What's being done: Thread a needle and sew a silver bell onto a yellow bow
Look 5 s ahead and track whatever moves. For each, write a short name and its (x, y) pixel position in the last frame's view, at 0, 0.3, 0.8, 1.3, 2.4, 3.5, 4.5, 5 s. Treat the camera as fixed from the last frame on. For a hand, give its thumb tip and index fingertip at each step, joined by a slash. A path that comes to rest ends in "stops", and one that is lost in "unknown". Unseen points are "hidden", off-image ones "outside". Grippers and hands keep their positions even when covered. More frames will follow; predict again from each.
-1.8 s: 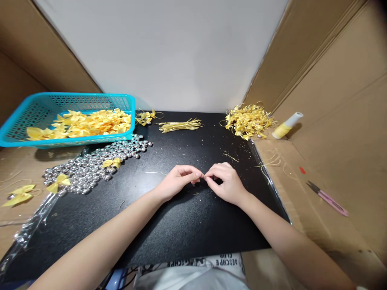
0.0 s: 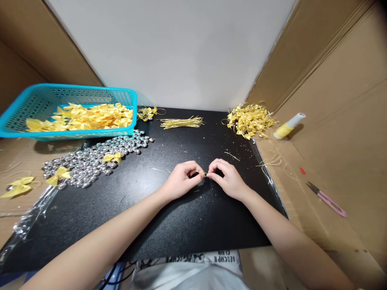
left hand: (201, 176)/(202, 180) (204, 175)/(202, 177) (199, 178)/(203, 166) (203, 174)/(198, 181) (208, 176)/(207, 186) (202, 171)/(208, 167) (205, 174)/(201, 181) (205, 180)/(208, 175)
right hand: (207, 172)/(211, 176) (207, 173)/(205, 167) (206, 170)/(204, 169) (212, 174)/(213, 178) (210, 175)/(212, 180) (201, 187)/(201, 179) (213, 169)/(214, 174) (212, 173)/(213, 178)

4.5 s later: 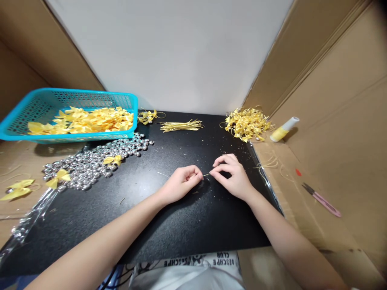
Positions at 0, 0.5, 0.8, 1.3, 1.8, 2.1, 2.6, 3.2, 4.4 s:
left hand: (204, 176)/(200, 183) (204, 181)/(207, 176) (208, 181)/(207, 189) (206, 181)/(209, 184) (207, 182)/(205, 185) (207, 181)/(204, 185) (205, 177)/(204, 183) (204, 174)/(202, 182) (203, 175)/(200, 183)
right hand: (212, 171)/(213, 176) (211, 174)/(212, 180) (211, 174)/(212, 179) (208, 177)/(210, 181) (204, 182)/(208, 182) (205, 181)/(208, 179) (207, 180)/(211, 180) (206, 179)/(207, 178) (209, 175)/(208, 179)

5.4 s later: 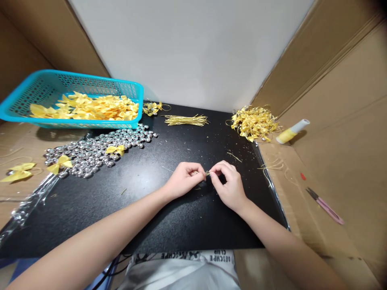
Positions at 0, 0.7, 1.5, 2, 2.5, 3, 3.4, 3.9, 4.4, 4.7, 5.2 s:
left hand: (203, 176)/(204, 182) (202, 180)/(200, 187) (205, 166)/(192, 177) (210, 179)/(214, 173) (208, 168)/(209, 175) (210, 176)/(210, 183) (210, 175)/(208, 184) (211, 180)/(208, 186) (211, 177)/(206, 182) (210, 175)/(205, 181) (209, 172)/(206, 177)

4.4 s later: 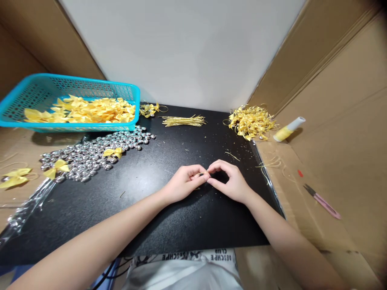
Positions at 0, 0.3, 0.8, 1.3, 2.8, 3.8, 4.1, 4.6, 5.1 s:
thin gold thread: (206, 175) (207, 174) (207, 172) (207, 172) (204, 176) (207, 172) (205, 172) (205, 175) (208, 183)
left hand: (209, 177)/(205, 182) (209, 175)/(204, 181) (208, 172)/(204, 177) (208, 171)/(204, 178) (205, 177)/(205, 181) (205, 173)/(203, 180) (204, 172)/(202, 178) (207, 173)/(205, 179) (210, 186)/(205, 190)
right hand: (209, 178)/(209, 176) (208, 177)/(211, 179) (208, 174)/(210, 177) (210, 173)/(213, 176) (210, 174)/(211, 174) (214, 171)/(213, 173) (210, 175)/(204, 172) (210, 176)/(201, 168) (210, 181)/(203, 179)

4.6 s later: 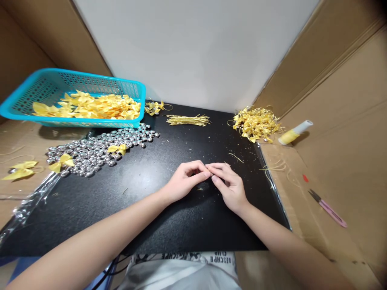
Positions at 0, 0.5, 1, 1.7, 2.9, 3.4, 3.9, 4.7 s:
thin gold thread: (209, 176) (211, 183) (206, 191) (203, 198) (207, 200) (210, 193) (211, 188) (215, 181)
left hand: (211, 173)/(208, 180) (214, 187)/(208, 191) (206, 201)/(208, 202) (204, 208)/(206, 209) (207, 206)/(207, 206) (216, 187)/(209, 196) (213, 187)/(209, 189) (210, 180)/(210, 180)
right hand: (214, 176)/(205, 169) (214, 182)/(206, 179) (207, 193)/(204, 192) (204, 202)/(202, 199) (205, 199)/(211, 200) (208, 193)/(211, 195) (211, 187)/(216, 190) (218, 180)/(223, 185)

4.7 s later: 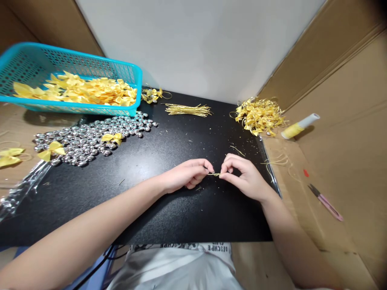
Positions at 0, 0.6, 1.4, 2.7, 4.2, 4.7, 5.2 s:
thin gold thread: (215, 174) (217, 171) (218, 170) (211, 171) (218, 165) (218, 167) (213, 160)
pink thread snips: (326, 203) (326, 203) (326, 203) (326, 203) (319, 196) (339, 195) (224, 171)
left hand: (211, 173)/(211, 173) (211, 175)/(206, 176) (209, 176)/(204, 178) (207, 177)/(199, 175) (216, 169)/(213, 178) (216, 169)/(215, 179) (211, 163)/(211, 172)
right hand: (219, 173)/(224, 178) (223, 169)/(228, 173) (226, 164)/(231, 168) (218, 168)/(222, 172) (310, 190)/(311, 191) (326, 182)/(332, 195) (217, 170)/(217, 173)

